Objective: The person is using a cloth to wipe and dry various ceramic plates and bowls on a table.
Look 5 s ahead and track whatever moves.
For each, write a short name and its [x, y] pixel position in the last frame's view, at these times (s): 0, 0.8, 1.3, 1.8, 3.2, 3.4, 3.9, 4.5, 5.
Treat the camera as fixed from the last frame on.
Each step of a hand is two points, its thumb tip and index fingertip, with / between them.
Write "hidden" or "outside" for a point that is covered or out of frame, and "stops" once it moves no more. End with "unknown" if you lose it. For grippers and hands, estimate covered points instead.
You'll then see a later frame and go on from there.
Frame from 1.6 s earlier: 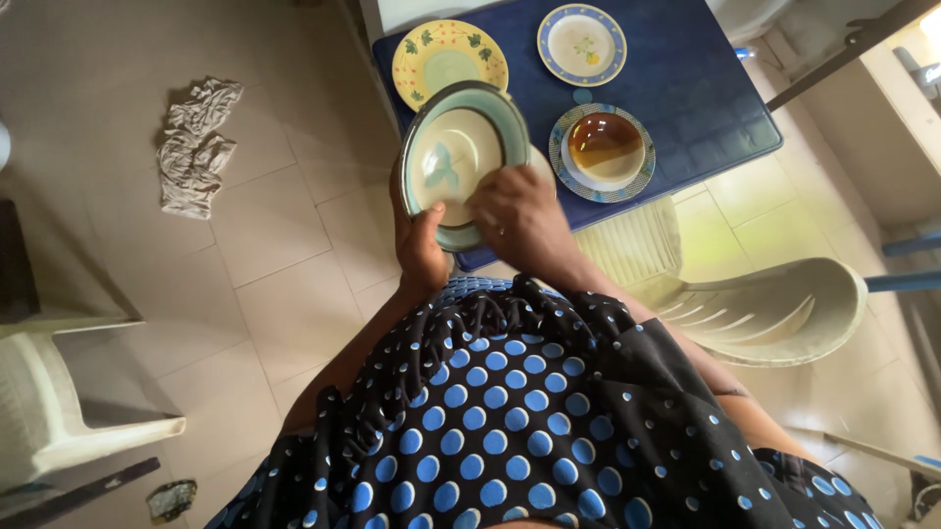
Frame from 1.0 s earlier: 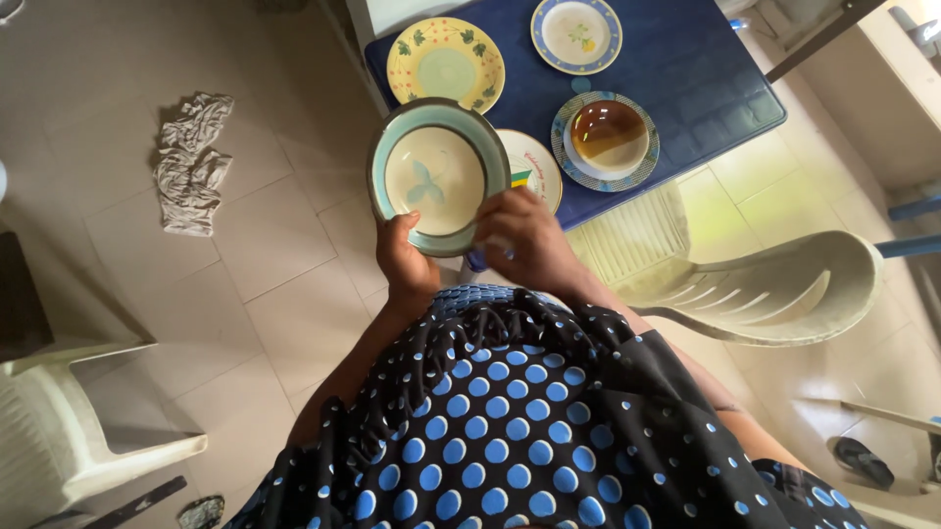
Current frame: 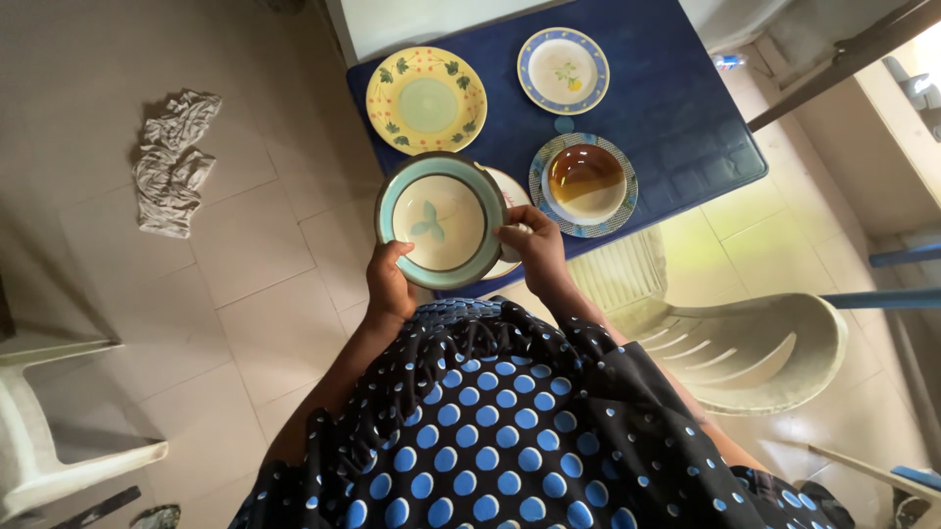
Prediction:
teal-rimmed ceramic bowl: [440, 220] [423, 144] [418, 122] [422, 115] stops
small white wiping cloth: [513, 242] hidden hidden [457, 154] [461, 163] [466, 190] [490, 247] [550, 392] [602, 522]
left hand: [403, 243]/[408, 221] [388, 144]/[388, 135] [385, 111]/[385, 112] [388, 99]/[390, 97] [390, 106]/[391, 97] [390, 116]/[389, 111] [402, 166]/[402, 170] [483, 246]/[484, 272] [542, 376]/[549, 391]
right hand: [501, 230]/[501, 221] [468, 160]/[471, 156] [456, 139]/[459, 136] [454, 134]/[461, 134] [460, 143]/[463, 145] [471, 170]/[471, 170] [500, 230]/[500, 229] [569, 377]/[568, 366] [626, 518]/[625, 498]

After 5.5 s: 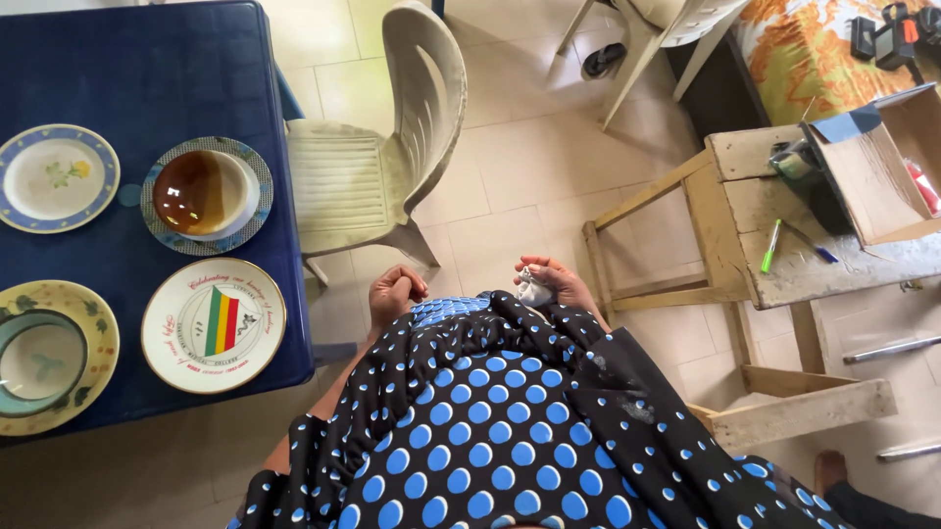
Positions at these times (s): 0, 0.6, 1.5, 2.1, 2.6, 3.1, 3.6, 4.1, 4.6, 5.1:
small white wiping cloth: [534, 289] [510, 260] [586, 224] [668, 168] [672, 103] [654, 16] outside outside outside outside
left hand: [408, 284]/[418, 289] [377, 273]/[392, 269] [468, 188]/[473, 181] [556, 141]/[560, 138] [564, 71]/[572, 70] outside outside outside outside outside
right hand: [536, 269]/[524, 260] [513, 238]/[500, 231] [599, 204]/[588, 198] [683, 147]/[668, 143] [688, 84]/[675, 82] outside outside outside outside outside

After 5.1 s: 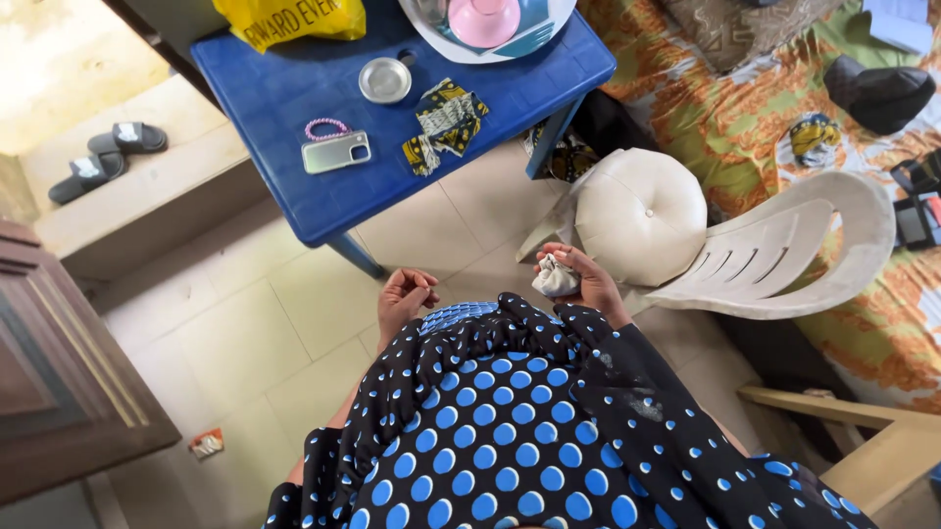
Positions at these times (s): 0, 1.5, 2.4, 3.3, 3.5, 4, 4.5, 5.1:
small white wiping cloth: [554, 278] [558, 88] [532, 22] [524, 20] [522, 20] [535, 20] outside outside
pink bowl: [484, 16] [484, 16] [484, 16] [483, 17] [484, 20] [490, 15] outside outside
left hand: [426, 289]/[423, 287] [441, 99]/[441, 105] [427, 48]/[449, 47] [476, 10]/[460, 24] [478, 14]/[466, 27] [486, 7]/[469, 21] outside outside
right hand: [562, 253]/[548, 247] [566, 60]/[550, 66] outside/[525, 5] [516, 1]/[520, 0] [512, 5]/[509, 7] [522, 3]/[522, 6] outside outside

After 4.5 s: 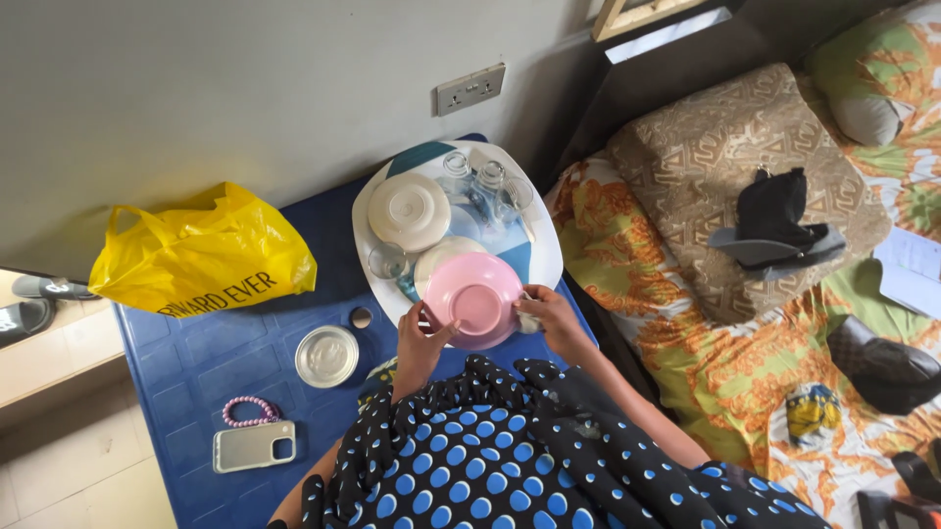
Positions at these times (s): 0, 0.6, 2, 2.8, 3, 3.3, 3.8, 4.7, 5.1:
small white wiping cloth: [526, 316] [498, 405] [286, 467] hidden hidden hidden outside hidden hidden
pink bowl: [473, 300] [426, 369] [269, 460] [239, 513] outside outside outside outside outside
left hand: [458, 325]/[425, 302] [380, 395]/[383, 343] [208, 495]/[215, 446] outside outside outside outside outside outside
right hand: [518, 301]/[517, 290] [475, 409]/[476, 388] [281, 479]/[262, 461] [295, 524]/[274, 517] outside outside outside outside outside

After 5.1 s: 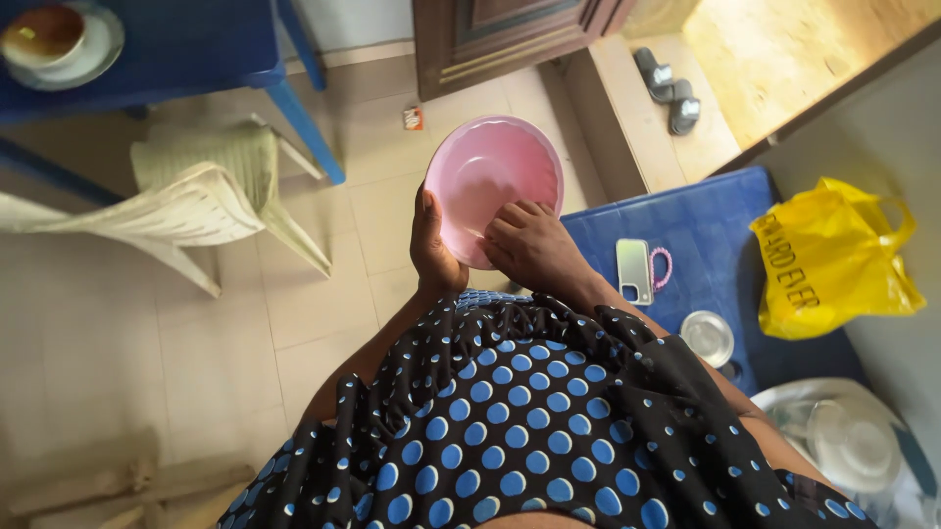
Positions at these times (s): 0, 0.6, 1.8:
pink bowl: [494, 191] [489, 231] [499, 269]
left hand: [423, 195]/[447, 170] [420, 262]/[439, 227] [432, 287]/[441, 249]
right hand: [487, 251]/[491, 240] [492, 307]/[506, 290] [456, 272]/[457, 253]

